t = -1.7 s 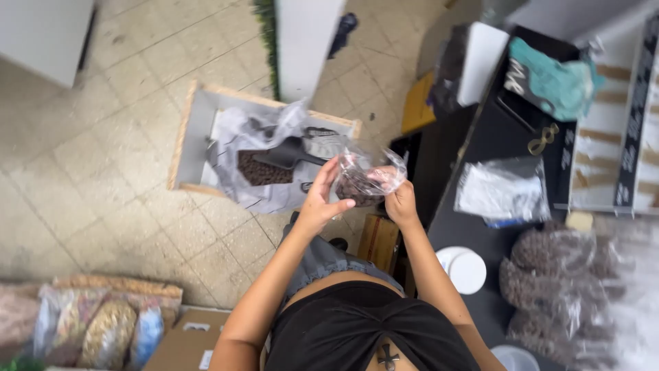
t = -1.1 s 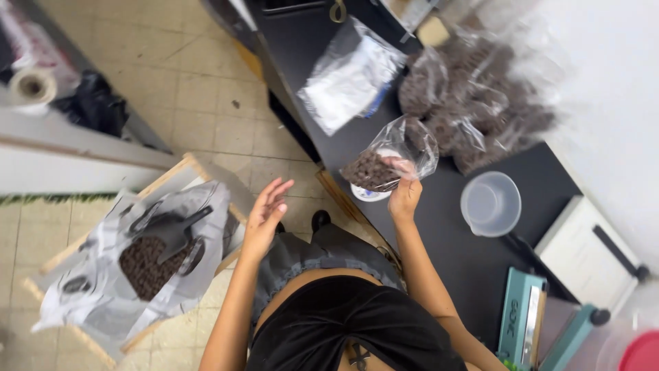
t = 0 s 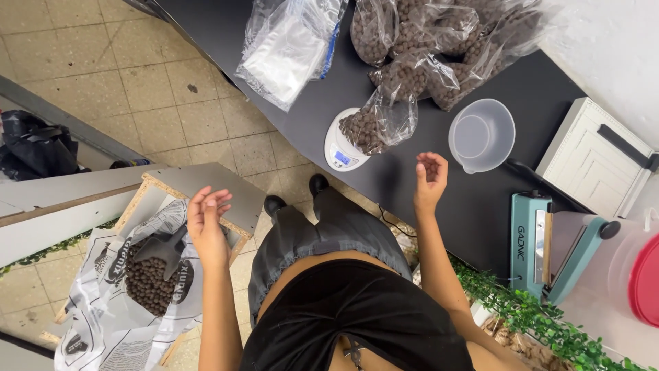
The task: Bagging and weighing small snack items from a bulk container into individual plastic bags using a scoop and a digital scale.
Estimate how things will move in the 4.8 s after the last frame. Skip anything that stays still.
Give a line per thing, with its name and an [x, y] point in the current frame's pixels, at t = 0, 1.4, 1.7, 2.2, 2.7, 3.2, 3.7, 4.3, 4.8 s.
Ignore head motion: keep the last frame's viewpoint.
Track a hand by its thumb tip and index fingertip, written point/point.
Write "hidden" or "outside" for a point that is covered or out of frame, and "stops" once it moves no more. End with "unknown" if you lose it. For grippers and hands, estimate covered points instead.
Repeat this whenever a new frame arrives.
clear plastic bag of chocolate cereal balls: [375, 124] [352, 118] [242, 185] [188, 246] [192, 239] [192, 248] [191, 248] [189, 252] [280, 166]
left hand: [210, 202]/[209, 187] [210, 228]/[207, 215] [215, 239]/[191, 217] [195, 261]/[195, 236] [205, 242]/[203, 231] [182, 266]/[188, 243] [182, 264]/[188, 241] [181, 270]/[162, 253] [224, 219]/[205, 191]
right hand: [419, 162]/[429, 154] [364, 123]/[348, 108] [239, 194]/[227, 188] [151, 282]/[168, 265] [147, 282]/[164, 262] [159, 280]/[172, 265] [156, 275]/[169, 262] [183, 251]/[183, 247] [299, 168]/[280, 157]

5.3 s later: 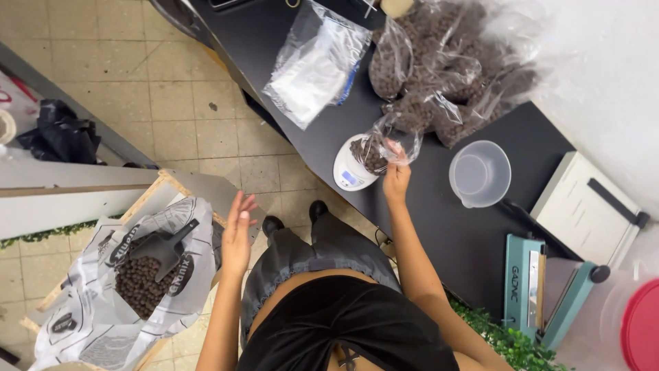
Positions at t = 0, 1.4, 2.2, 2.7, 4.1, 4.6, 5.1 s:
left hand: [243, 214]/[240, 192] [222, 209]/[225, 195] [220, 212]/[223, 198] [227, 210]/[232, 197] [235, 215]/[241, 204] stops
right hand: [392, 154]/[389, 143] [435, 181]/[445, 174] [386, 149]/[393, 149] [376, 157]/[385, 156] [407, 139]/[401, 138] [407, 150]/[405, 145] [432, 159]/[434, 147]

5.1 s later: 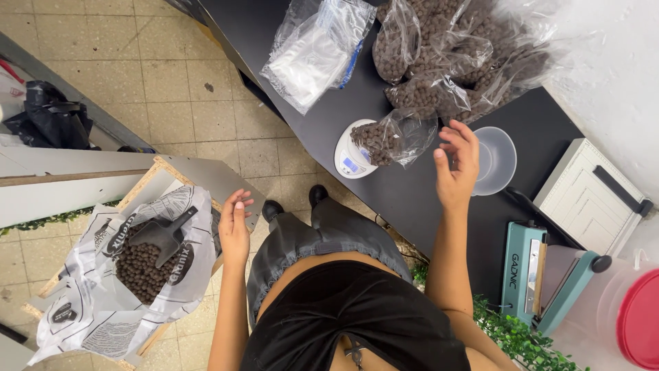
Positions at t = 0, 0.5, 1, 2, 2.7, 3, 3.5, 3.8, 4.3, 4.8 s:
clear plastic bag of chocolate cereal balls: [389, 140] [389, 140] [383, 149] [199, 274] [185, 263] [178, 258] [190, 238] [184, 248] [176, 255] [184, 244]
left hand: [236, 203]/[242, 191] [237, 205]/[242, 194] [241, 211]/[242, 195] [207, 261]/[206, 241] [214, 238]/[209, 231] [204, 234]/[204, 227] [208, 225]/[205, 214] [195, 237]/[192, 224] [187, 245]/[196, 225] [197, 242]/[188, 223]
right hand: [439, 147]/[442, 134] [451, 135]/[462, 122] [386, 141]/[392, 118] [198, 243]/[191, 243] [163, 267]/[179, 257] [150, 264]/[166, 253] [164, 237]/[181, 229] [163, 251]/[181, 239] [155, 261]/[175, 249] [184, 241]/[187, 240]

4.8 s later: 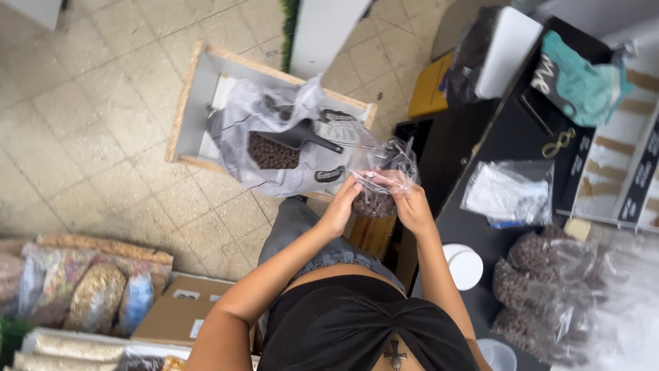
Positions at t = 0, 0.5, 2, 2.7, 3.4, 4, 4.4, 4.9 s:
clear plastic bag of chocolate cereal balls: [380, 183] [492, 247] [499, 286] [499, 286] [495, 255] [390, 191] [368, 177] [360, 172]
left hand: [362, 183]/[366, 167] [417, 207]/[429, 202] [416, 214]/[422, 219] [414, 216]/[419, 220] [427, 231]/[437, 215] [376, 201]/[372, 180] [351, 178]/[352, 168] [347, 173]/[348, 163]
right hand: [390, 185]/[373, 180] [504, 270]/[490, 247] [495, 339]/[468, 334] [496, 322]/[493, 319] [520, 268]/[500, 244] [392, 180]/[394, 186] [354, 154]/[365, 163] [343, 148]/[355, 158]

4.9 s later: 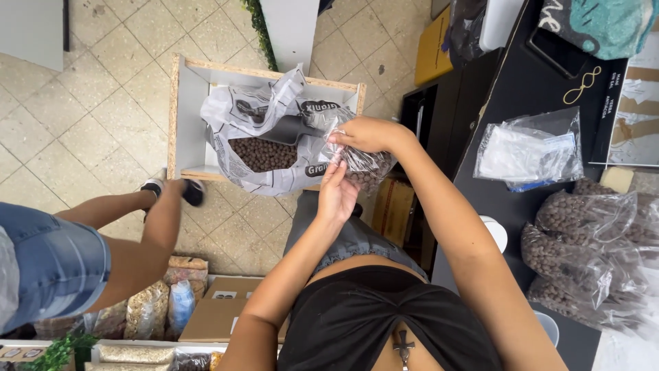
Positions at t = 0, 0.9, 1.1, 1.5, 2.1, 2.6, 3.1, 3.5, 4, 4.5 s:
clear plastic bag of chocolate cereal balls: [356, 160] [356, 164] [357, 165] [357, 166] [358, 166] [368, 170] [502, 234] [516, 252] stops
left hand: [344, 163]/[343, 152] [331, 156]/[341, 150] [333, 159]/[347, 152] [327, 154]/[346, 148] [336, 155]/[352, 152] [353, 164]/[363, 158] [411, 195]/[423, 181] [422, 209]/[433, 199] [413, 207]/[423, 199] [407, 198]/[415, 190]
right hand: [329, 141]/[345, 149] [329, 149]/[341, 154] [330, 150]/[343, 155] [331, 156]/[344, 157] [332, 151]/[346, 154] [355, 156]/[364, 161] [518, 240]/[503, 235] [517, 254]/[515, 254] [508, 290]/[538, 294] [515, 307]/[539, 312]

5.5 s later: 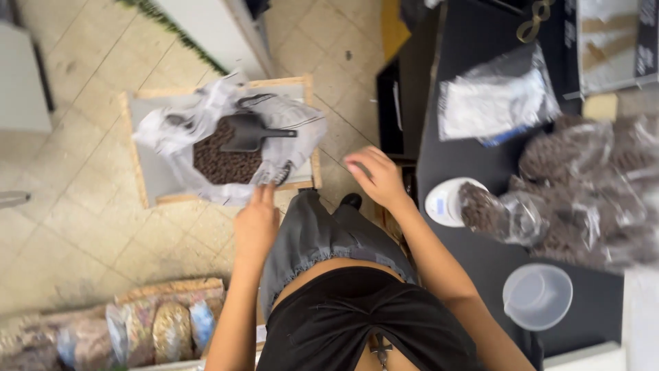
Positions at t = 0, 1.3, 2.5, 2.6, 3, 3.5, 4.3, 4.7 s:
clear plastic bag of chocolate cereal balls: [496, 213] [496, 213] [496, 213] [496, 213] [496, 213] [497, 216] [534, 228] [549, 226]
dark gray plastic scoop: [248, 133] [253, 139] [388, 173] [425, 190] [518, 270] [539, 283] [563, 296] [561, 304]
left hand: [275, 213]/[272, 184] [281, 213]/[285, 196] [315, 196]/[325, 182] [333, 197]/[344, 185] [457, 227]/[481, 208] [519, 205]/[500, 198] [535, 211]/[550, 218] [533, 210]/[545, 204]
right hand: [349, 163]/[343, 161] [297, 142]/[289, 132] [429, 219]/[436, 205] [459, 244]/[469, 228] [519, 345]/[533, 337] [540, 348]/[554, 340] [563, 362]/[577, 358] [541, 358]/[556, 357]

